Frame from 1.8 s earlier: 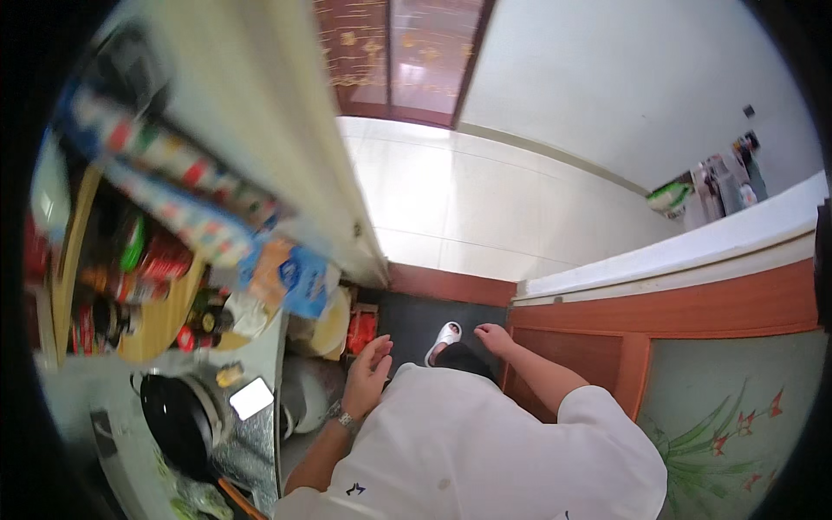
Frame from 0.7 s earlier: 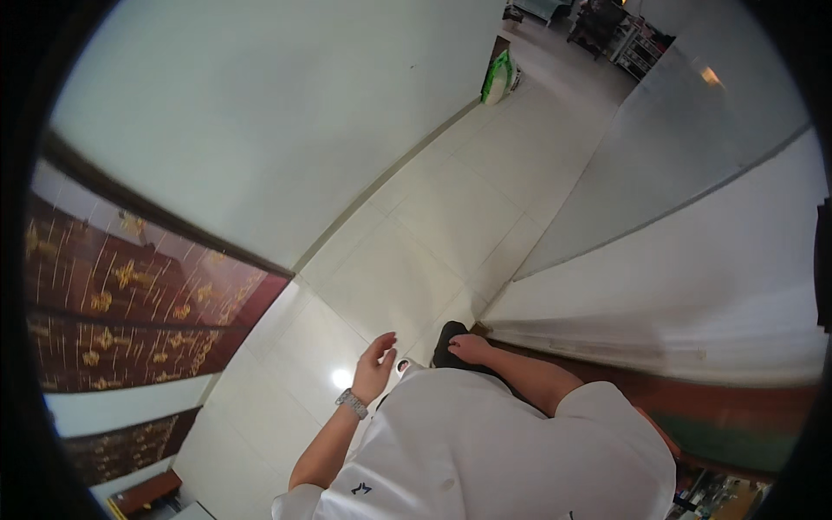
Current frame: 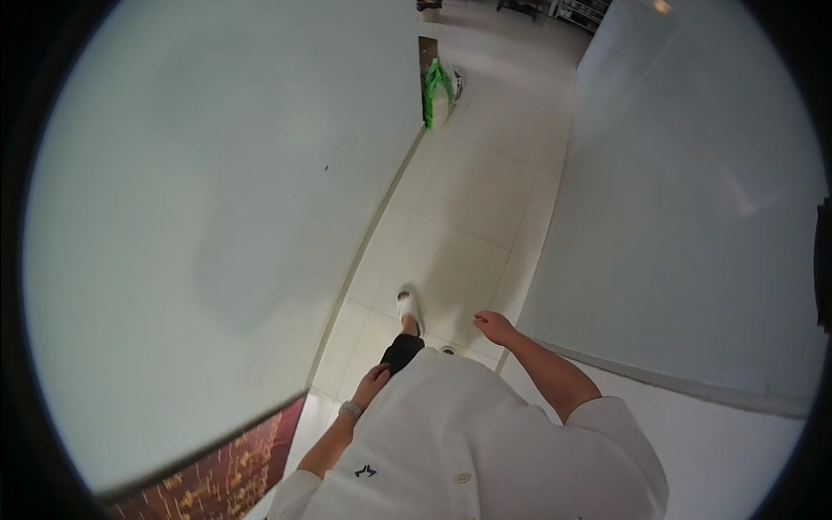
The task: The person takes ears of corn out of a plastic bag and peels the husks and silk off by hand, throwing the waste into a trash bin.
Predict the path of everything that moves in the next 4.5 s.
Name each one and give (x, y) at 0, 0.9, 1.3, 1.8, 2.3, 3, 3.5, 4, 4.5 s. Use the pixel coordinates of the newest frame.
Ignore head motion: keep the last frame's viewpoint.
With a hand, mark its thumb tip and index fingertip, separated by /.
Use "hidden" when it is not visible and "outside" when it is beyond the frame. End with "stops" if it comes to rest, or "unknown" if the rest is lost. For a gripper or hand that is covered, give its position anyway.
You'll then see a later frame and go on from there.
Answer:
clear plastic bag: hidden hidden hidden hidden hidden (419, 74) (417, 92) (422, 71) (418, 20)
left hand: (389, 371)/(389, 364) (442, 164)/(437, 169) (459, 109)/(456, 117) (477, 95)/(474, 102) (472, 66)/(465, 69) (424, 73)/(410, 75) (431, 91)/(429, 96) (432, 72)/(431, 74) (430, 17)/(428, 17)
right hand: (472, 321)/(475, 317) (544, 180)/(545, 185) (543, 117)/(544, 122) (561, 89)/(562, 96) (550, 49)/(550, 54) (514, 32)/(515, 34) (513, 32)/(514, 34) (510, 33)/(510, 36) (500, 28)/(500, 32)

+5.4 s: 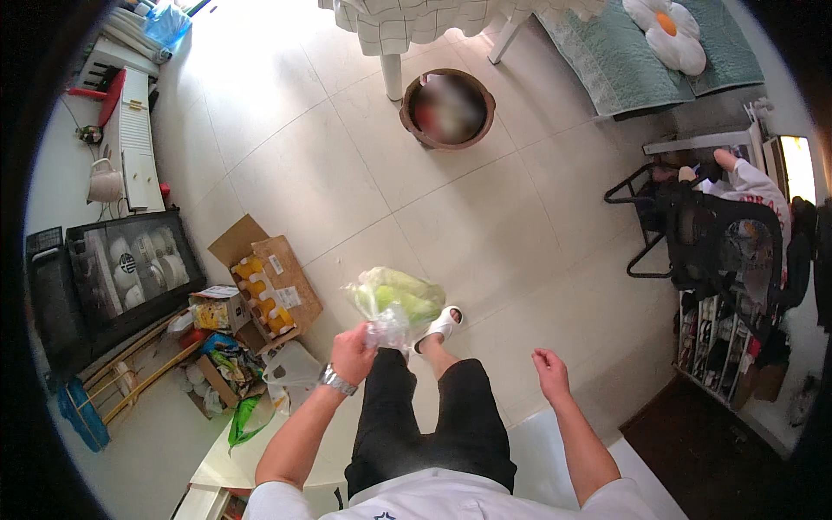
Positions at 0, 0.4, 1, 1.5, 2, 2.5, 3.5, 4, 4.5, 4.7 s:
clear plastic bag: (394, 303) (440, 236) (449, 200) (438, 195) stops
white tote bag with black handles: hidden hidden (459, 92) (467, 91) (461, 93) (481, 79) (437, 87) (435, 94) (420, 94) (422, 96)
left hand: (378, 335)/(372, 335) (443, 274)/(441, 270) (447, 236)/(451, 227) (444, 223)/(442, 220) (438, 222)/(437, 220) (437, 220)/(436, 220) (436, 217)/(436, 218) stops
right hand: (534, 357)/(536, 351) (499, 259)/(501, 250) (470, 95)/(477, 96) (478, 99)/(489, 102) (471, 100)/(479, 101) (496, 89)/(501, 95) (429, 96)/(435, 102) (459, 83)/(452, 76) (423, 84)/(420, 84) (430, 92)/(428, 89)

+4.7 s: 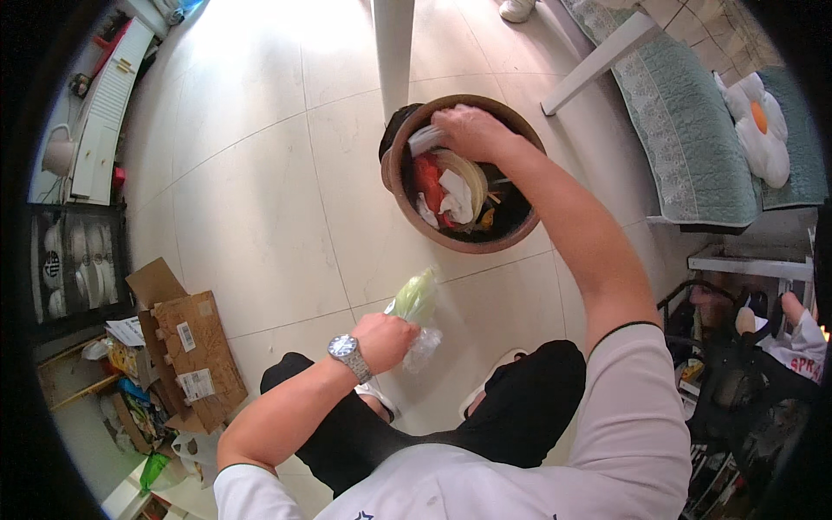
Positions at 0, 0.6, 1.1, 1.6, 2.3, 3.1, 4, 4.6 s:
clear plastic bag: (416, 312) (397, 294) (368, 298) (374, 294) (379, 292) (362, 295) (395, 303) (387, 317)
ear of corn with a blemished tip: hidden (398, 317) (388, 318) (392, 313) (400, 306) (397, 292) stops
ear of corn in green husk: hidden (402, 280) (379, 293) (372, 298) (390, 281) (371, 284) (382, 282) (383, 299)
white tote bag with black handles: (429, 136) (452, 160) stops
left hand: (402, 342)/(403, 340) (358, 300)/(356, 299) (273, 270)/(264, 267) (353, 340)/(353, 320) (370, 318)/(383, 301) (346, 294)/(344, 286) (370, 290)/(377, 285) (355, 277)/(345, 282)
right hand: (445, 132)/(443, 125) (425, 331)/(407, 304) (404, 308)/(404, 303) (401, 281)/(396, 278) (405, 332)/(399, 331) (374, 317)/(371, 310) (415, 319)/(413, 314) (419, 351)/(422, 350)

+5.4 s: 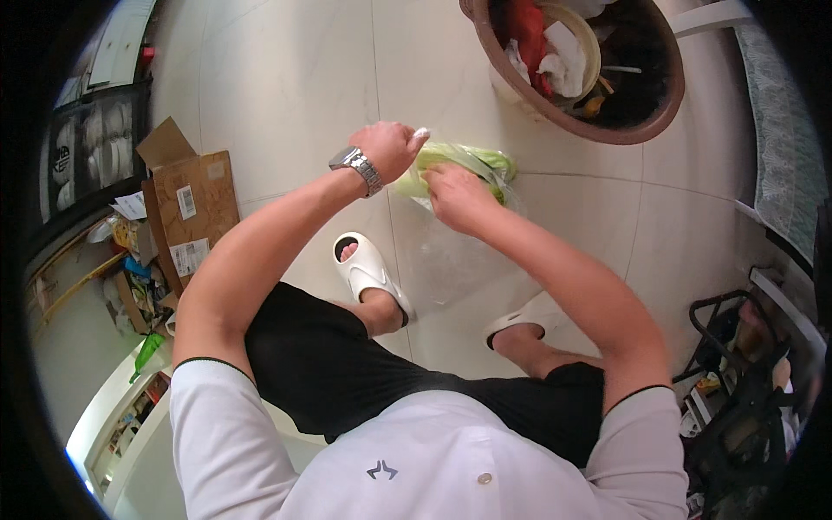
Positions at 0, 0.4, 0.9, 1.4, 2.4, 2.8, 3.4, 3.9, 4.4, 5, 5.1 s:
clear plastic bag: (455, 208) (469, 210) (441, 234) (604, 436) stops
ear of corn with a blemished tip: (484, 186) (477, 170) (505, 218) (684, 105) (655, 72) (556, 84) (619, 115) (668, 112) (729, 132) (697, 168) (678, 161)
ear of corn in green husk: (462, 161) (562, 294) stops
round brown trash bin: (576, 60) (576, 60) (576, 60) (576, 60) (559, 103) (571, 98) stops
green corn husk with silk: hidden hidden hidden hidden hidden hidden (583, 18) (644, 60) (671, 147) (779, 138) (779, 138)
left hand: (419, 137)/(402, 152) (416, 148)/(400, 158) (417, 164)/(403, 166) (489, 195)/(510, 160) (565, 241)/(591, 178) (560, 40)/(552, 41) (572, 19)/(579, 45) (538, 19)/(570, 68) (518, 17)/(545, 82) (632, 149)/(571, 49) (650, 186)/(611, 67)
right hand: (434, 194)/(434, 187) (427, 160)/(427, 157) (509, 238)/(500, 198) (747, 179)/(732, 152) (740, 143)/(705, 114) (619, 163)/(597, 104) (614, 135)/(614, 97) (680, 99)/(661, 90) (741, 120)/(721, 110) (709, 174)/(678, 142) (693, 179)/(659, 141)

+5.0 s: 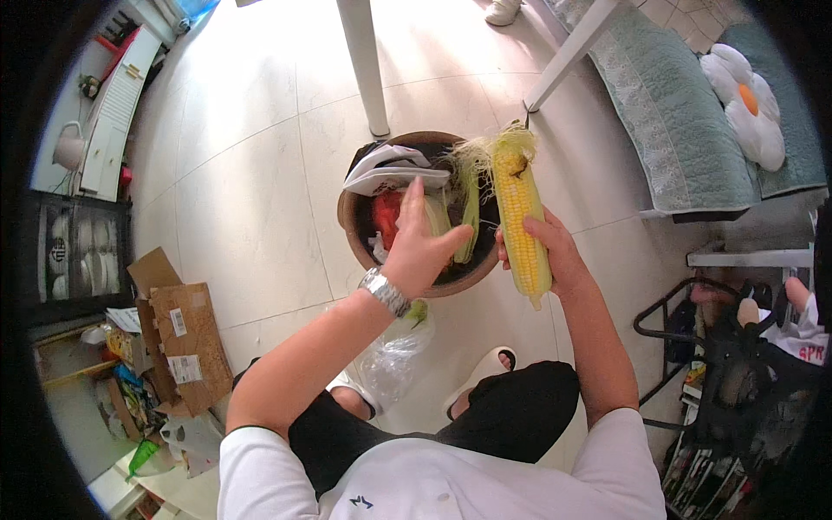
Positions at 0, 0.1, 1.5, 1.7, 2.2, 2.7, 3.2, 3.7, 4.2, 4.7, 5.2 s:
ear of corn with a blemished tip: (521, 218) (500, 223) (487, 229) (505, 213) (527, 164) (552, 180) (539, 214) (528, 229) (531, 234) (519, 230) (502, 232)
wide pale green corn husk with silk: hidden hidden (442, 208) (453, 220) (460, 243) (461, 223) (445, 230) (454, 234) (458, 209) (464, 225) (454, 211)
left hand: (470, 230)/(422, 179) (478, 249)/(437, 186) (419, 174)/(439, 185) (400, 169)/(425, 177) (408, 204)/(428, 204) (459, 161)/(450, 180) (440, 162)/(412, 146) (431, 247)/(454, 223) (460, 224)/(464, 220) (447, 221)/(457, 210) (454, 171)/(445, 178)
right hand: (525, 219)/(507, 208) (507, 229)/(489, 215) (493, 219)/(471, 211) (520, 193)/(485, 191) (536, 126)/(527, 140) (579, 138)/(545, 140) (549, 175)/(527, 178) (537, 191)/(521, 200) (542, 198)/(526, 205) (526, 199)/(513, 206) (510, 197)/(497, 204)

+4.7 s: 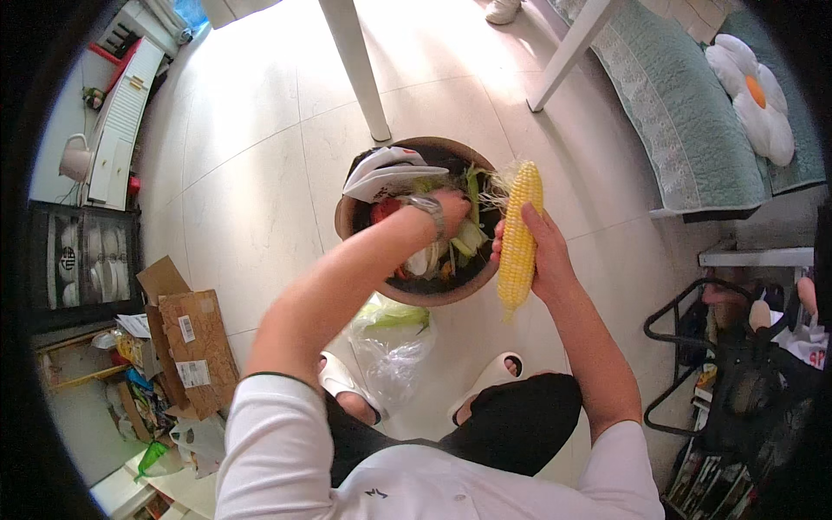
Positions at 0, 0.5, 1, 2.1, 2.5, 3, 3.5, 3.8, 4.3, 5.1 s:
ear of corn with a blemished tip: (519, 237) (501, 239) (505, 241) (447, 230) (439, 222) (411, 219) (355, 195) (330, 183) (328, 187) (347, 194)
wide pale green corn husk with silk: (463, 231) (438, 224) stops
thin corn husk strip with silk: hidden hidden hidden hidden hidden (456, 240) (425, 285) (430, 272) (448, 228) (461, 197)
left hand: (448, 226)/(460, 214) (449, 177)/(441, 183) (426, 151)/(456, 183) (462, 266)/(439, 196) (459, 256)/(425, 188) (419, 215)/(424, 201) (333, 167)/(365, 178) (301, 152)/(334, 162) (303, 157)/(337, 165) (318, 169)/(363, 180)
right hand: (525, 204)/(512, 211) (508, 202)/(495, 209) (513, 205)/(499, 211) (465, 168)/(446, 179) (473, 157)/(452, 164) (482, 169)/(471, 179) (434, 296)/(454, 291) (455, 274)/(459, 265) (471, 203)/(465, 187) (428, 256)/(448, 253)

